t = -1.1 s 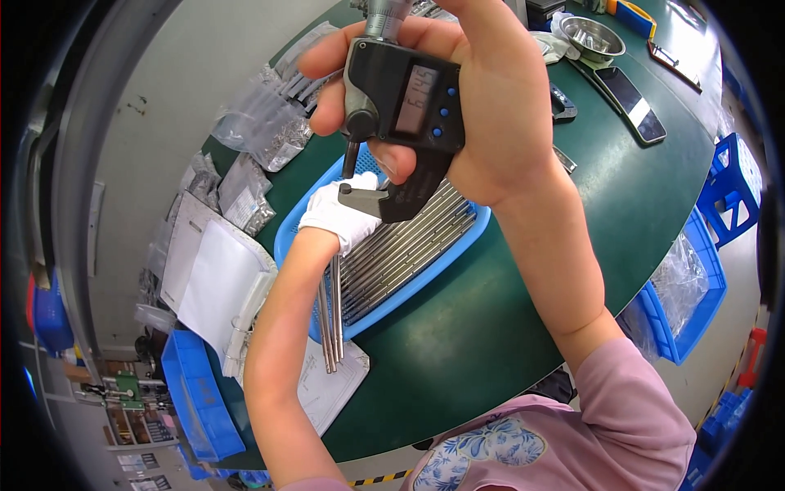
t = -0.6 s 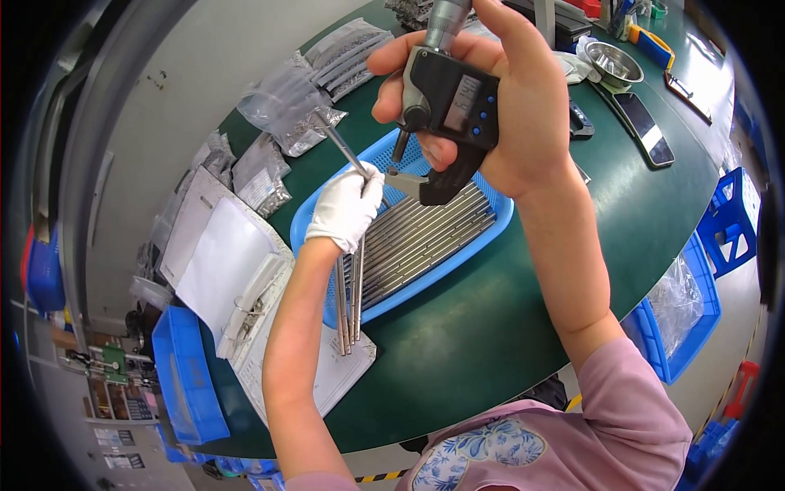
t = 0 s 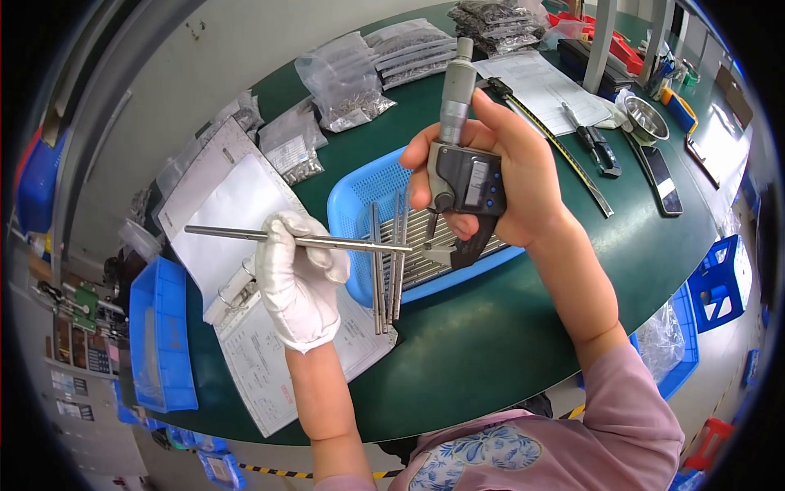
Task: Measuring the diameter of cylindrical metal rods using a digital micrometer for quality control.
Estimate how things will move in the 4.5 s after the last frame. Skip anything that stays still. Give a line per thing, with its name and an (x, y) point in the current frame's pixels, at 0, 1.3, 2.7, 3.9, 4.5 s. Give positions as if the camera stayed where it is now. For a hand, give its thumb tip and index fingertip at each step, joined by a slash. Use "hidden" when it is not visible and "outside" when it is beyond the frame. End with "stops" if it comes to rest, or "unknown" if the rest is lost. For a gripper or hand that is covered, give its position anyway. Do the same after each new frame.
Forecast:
digital micrometer: (462, 179) (460, 191) stops
cylindrical steel rod: (298, 241) (320, 241) (328, 243) (333, 244) (343, 251)
left hand: (268, 224)/(299, 231) (298, 220)/(329, 235) (305, 223)/(333, 235) (320, 225)/(347, 237) (366, 227)/(406, 247)
right hand: (480, 93)/(414, 159) (470, 95)/(410, 180) (473, 97)/(406, 179) (465, 99)/(405, 187) (476, 96)/(415, 182)

